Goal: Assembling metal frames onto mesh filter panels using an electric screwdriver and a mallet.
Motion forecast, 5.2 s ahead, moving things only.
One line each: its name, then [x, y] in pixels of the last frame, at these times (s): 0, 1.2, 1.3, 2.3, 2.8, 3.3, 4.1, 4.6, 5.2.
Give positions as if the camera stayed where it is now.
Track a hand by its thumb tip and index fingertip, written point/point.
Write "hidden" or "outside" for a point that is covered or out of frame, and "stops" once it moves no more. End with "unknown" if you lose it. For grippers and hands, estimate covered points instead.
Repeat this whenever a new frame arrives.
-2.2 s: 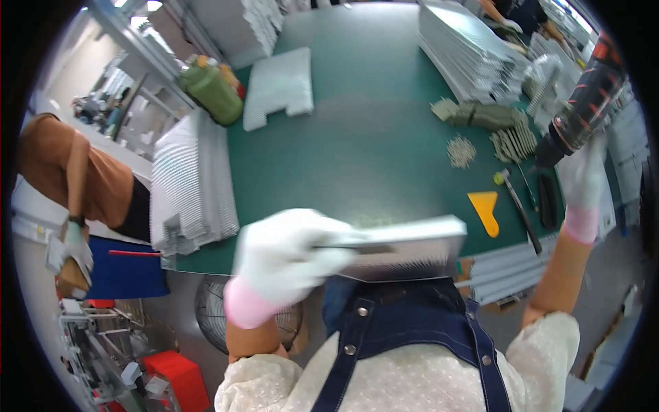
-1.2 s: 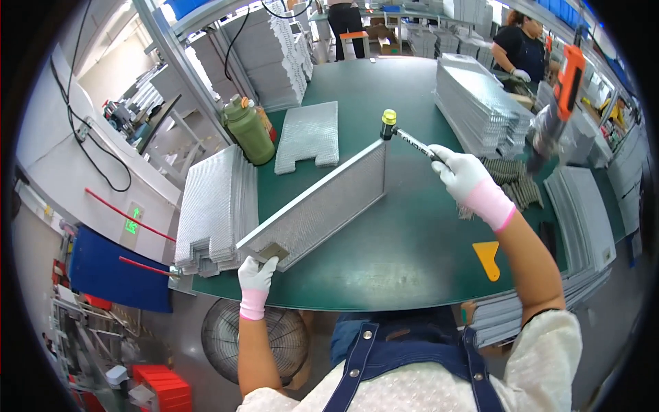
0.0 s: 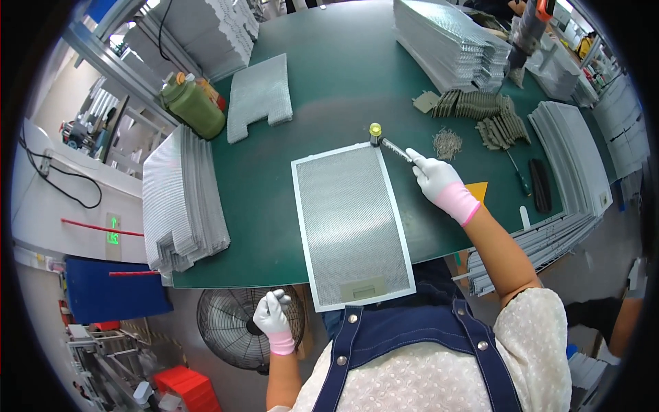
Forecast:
framed mesh filter panel: [352, 225] [620, 165] [622, 161] hidden hidden hidden [577, 149] stops
yellow-tipped mallet: [399, 152] [504, 191] stops
notched metal mesh sheet: [165, 196] [165, 196] [165, 196] [165, 196] [164, 190] [189, 171] [342, 169] stops
notched metal mesh sheet: [259, 95] [259, 95] [259, 95] [259, 95] [259, 95] [260, 93] [261, 89] [263, 87] [227, 51]
left hand: [268, 294]/[279, 293] [326, 209]/[326, 200] [330, 209]/[330, 199] [149, 242]/[141, 248] [142, 224]/[130, 222] [192, 255]/[157, 232] [231, 129]/[223, 134] [234, 104]/[223, 102] [181, 104]/[179, 99]
right hand: [418, 168]/[409, 149] [617, 236]/[617, 227] [622, 225]/[621, 217] [256, 202]/[246, 179] [198, 198]/[206, 187] [249, 146]/[246, 108] [264, 116]/[279, 100] [258, 100]/[273, 78] [265, 71]/[262, 59]

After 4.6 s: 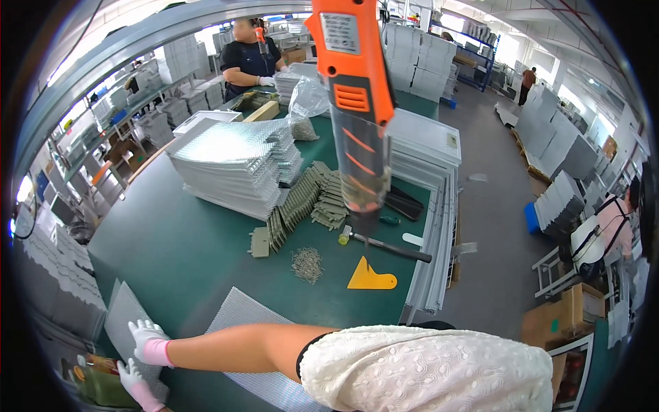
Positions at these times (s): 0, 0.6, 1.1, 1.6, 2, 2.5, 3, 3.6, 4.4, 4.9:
notched metal mesh sheet: [134, 330] [83, 321] [109, 340] [213, 336] [286, 357] [289, 345] [282, 344] [282, 343] [276, 353] [276, 353]
left hand: [129, 360]/[118, 361] [104, 405]/[96, 398] outside/[113, 406] [258, 394]/[214, 395] [301, 393]/[254, 404] [310, 377]/[266, 391] [312, 378]/[274, 394] [311, 376]/[273, 392] [298, 343]/[290, 343] [283, 330]/[267, 323]
right hand: [143, 349]/[134, 317] [125, 324]/[113, 310] [127, 310]/[115, 295] [296, 324]/[270, 300] [331, 334]/[312, 305] [334, 313]/[314, 288] [334, 321]/[313, 297] [333, 320]/[311, 296] [157, 408]/[141, 405] unknown

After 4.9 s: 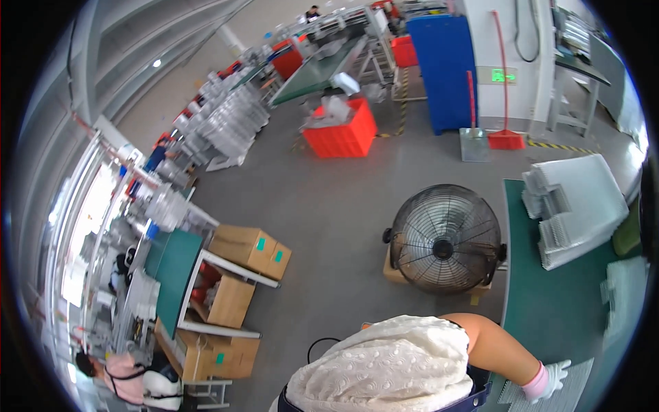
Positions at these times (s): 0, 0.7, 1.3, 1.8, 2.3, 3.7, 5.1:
notched metal mesh sheet: [551, 393] [551, 393] [551, 393] [551, 393] [551, 393] [551, 393] [521, 394]
coarse metal mesh sheet: hidden hidden [617, 323] hidden [554, 409] [541, 400] [522, 389]
left hand: [531, 404]/[542, 397] [545, 409]/[558, 396] unknown
right hand: [564, 218]/[581, 200] [529, 221]/[563, 182] unknown

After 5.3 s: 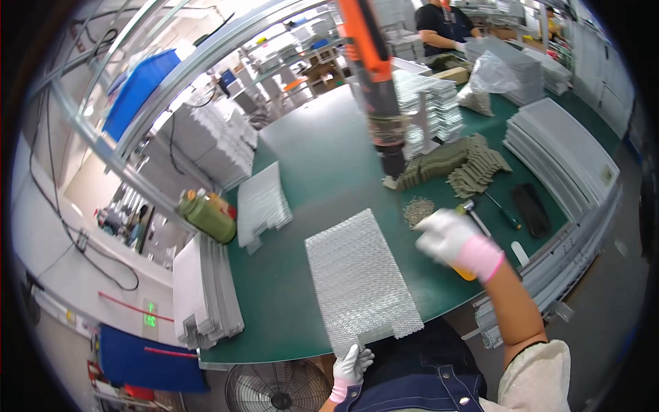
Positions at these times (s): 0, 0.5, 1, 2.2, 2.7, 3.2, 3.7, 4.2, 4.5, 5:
notched metal mesh sheet: [360, 280] [364, 283] [367, 278] [368, 290] [370, 290] [371, 288] [374, 285] [375, 300] [376, 296] [364, 272]
coarse metal mesh sheet: [360, 280] [368, 280] [369, 276] [378, 281] [375, 285] [374, 285] [377, 282] [377, 298] [377, 295] [364, 272]
olive plastic latch plate: hidden hidden [514, 145] [397, 348] [395, 352] [392, 347] [389, 342] [399, 354] [400, 348] [373, 331]
left hand: [354, 345]/[362, 346] [361, 347]/[368, 347] [358, 344]/[368, 345] [374, 345]/[382, 339] [386, 347]/[393, 347] [392, 365]/[396, 361] [385, 321]/[381, 302] [386, 334]/[390, 320] [386, 330]/[391, 318] [350, 352]/[345, 313]
right hand: [434, 242]/[430, 231] [497, 160]/[506, 153] [520, 142]/[522, 149] [408, 343]/[406, 341] [424, 326]/[425, 330] [426, 331]/[429, 337] [397, 342]/[392, 351] [413, 350]/[409, 362] [411, 345]/[405, 359] [471, 332]/[470, 328]

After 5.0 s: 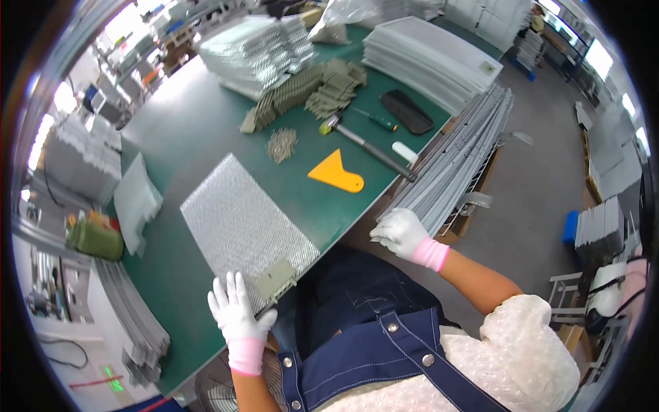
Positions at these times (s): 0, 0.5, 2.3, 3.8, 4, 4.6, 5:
metal frame strip: hidden [376, 202] outside outside outside [342, 327] [349, 328]
left hand: [270, 314]/[240, 275] [249, 281]/[254, 266] unknown
right hand: [381, 244]/[377, 240] [429, 176]/[451, 157] [335, 157]/[293, 134] unknown

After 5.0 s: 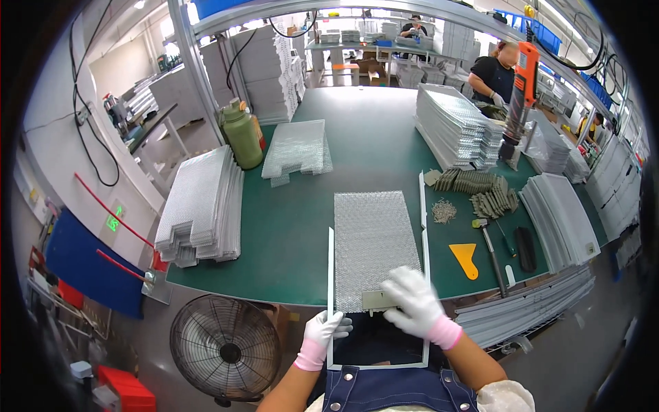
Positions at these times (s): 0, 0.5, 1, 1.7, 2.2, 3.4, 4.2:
notched metal mesh sheet: [376, 247] [376, 247] [377, 253] [372, 253] [379, 259] [374, 261] [377, 266]
coarse metal mesh sheet: [376, 247] [376, 247] [377, 253] [372, 253] [379, 259] [374, 261] [377, 266]
metal frame strip: [378, 366] [378, 367] [370, 376] [371, 355] [372, 351] stops
left hand: [339, 313]/[342, 315] [339, 305]/[340, 308] [328, 315]/[331, 319] [330, 314]/[336, 309] [333, 316]/[336, 311] [337, 316]/[342, 313] [329, 315]/[325, 313]
right hand: [392, 311]/[388, 285] [423, 297]/[417, 306] [413, 310]/[409, 314] [419, 305]/[412, 308] [414, 311]/[408, 305] [414, 303]/[408, 309] [419, 307]/[416, 307]

